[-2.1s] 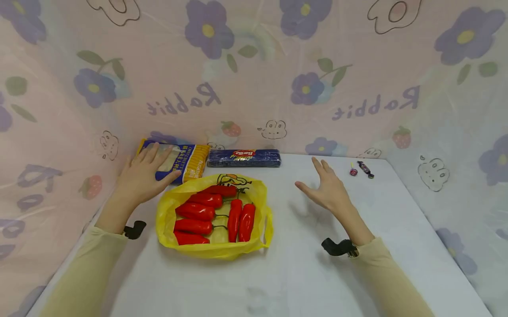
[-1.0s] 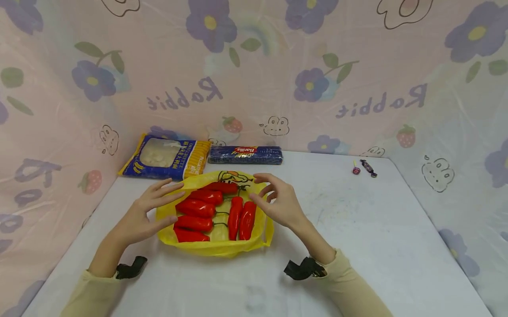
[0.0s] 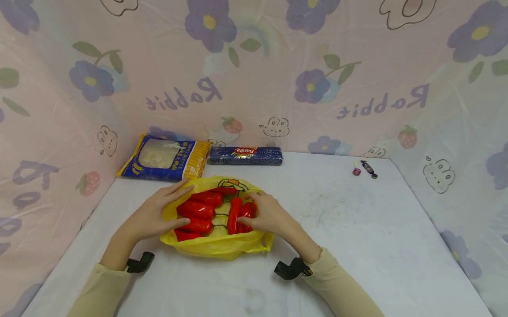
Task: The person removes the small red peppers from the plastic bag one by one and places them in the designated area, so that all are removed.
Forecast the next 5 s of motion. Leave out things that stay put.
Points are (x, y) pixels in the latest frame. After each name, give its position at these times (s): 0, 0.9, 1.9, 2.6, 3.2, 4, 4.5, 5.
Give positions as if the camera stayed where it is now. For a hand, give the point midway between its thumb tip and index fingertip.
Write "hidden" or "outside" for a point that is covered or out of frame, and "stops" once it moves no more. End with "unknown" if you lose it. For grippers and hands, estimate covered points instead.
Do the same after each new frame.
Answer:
small red pepper: (247, 215) (247, 210) (246, 211) (240, 214) (236, 213) (234, 211) (235, 210) (238, 209)
right hand: (242, 210) (242, 204) (244, 208) (241, 210) (239, 206) (237, 201) (240, 196) (244, 191)

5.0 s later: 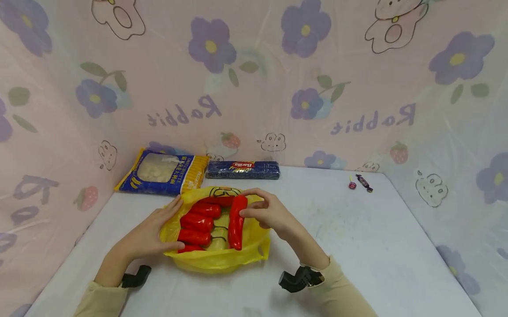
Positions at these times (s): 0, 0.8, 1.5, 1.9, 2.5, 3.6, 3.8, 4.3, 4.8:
small red pepper: (237, 222) (282, 197) (282, 202) (282, 201) (280, 196) stops
right hand: (242, 204) (287, 184) (285, 190) (286, 189) (285, 186) (285, 186) (287, 186) (288, 179) (263, 184)

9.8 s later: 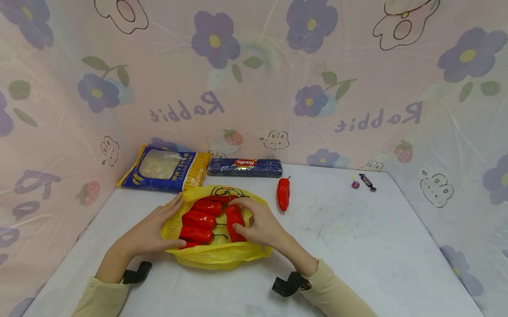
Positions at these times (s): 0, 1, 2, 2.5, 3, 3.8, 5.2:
small red pepper: (235, 224) (278, 191) (307, 195) stops
right hand: (233, 216) (282, 176) (312, 182) (311, 181) (312, 181) (304, 174) (220, 212)

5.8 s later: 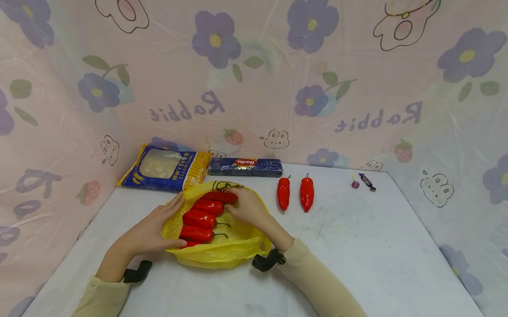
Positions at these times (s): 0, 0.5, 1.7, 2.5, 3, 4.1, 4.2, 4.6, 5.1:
small red pepper: (221, 197) (222, 197) (224, 200) (225, 200) (228, 192) (242, 184) (243, 183) (259, 181) (280, 177)
right hand: (226, 199) (231, 200) (236, 203) (235, 202) (239, 193) (256, 171) (259, 170) (274, 164) (298, 161)

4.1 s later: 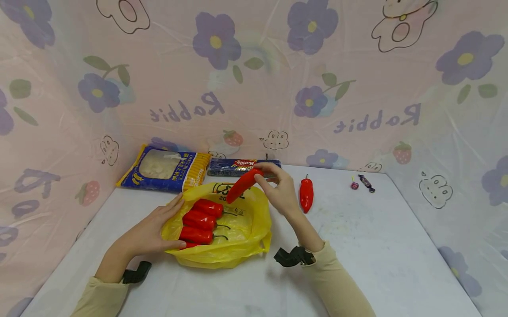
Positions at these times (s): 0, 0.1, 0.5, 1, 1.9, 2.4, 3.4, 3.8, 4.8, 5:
small red pepper: (242, 184) (244, 183) (259, 181) (280, 177) (317, 188) (329, 196) (331, 196) (331, 196) (334, 188) (334, 188)
right hand: (256, 171) (259, 170) (274, 164) (298, 162) (327, 169) (336, 177) (335, 180) (334, 181) (321, 175) (306, 177)

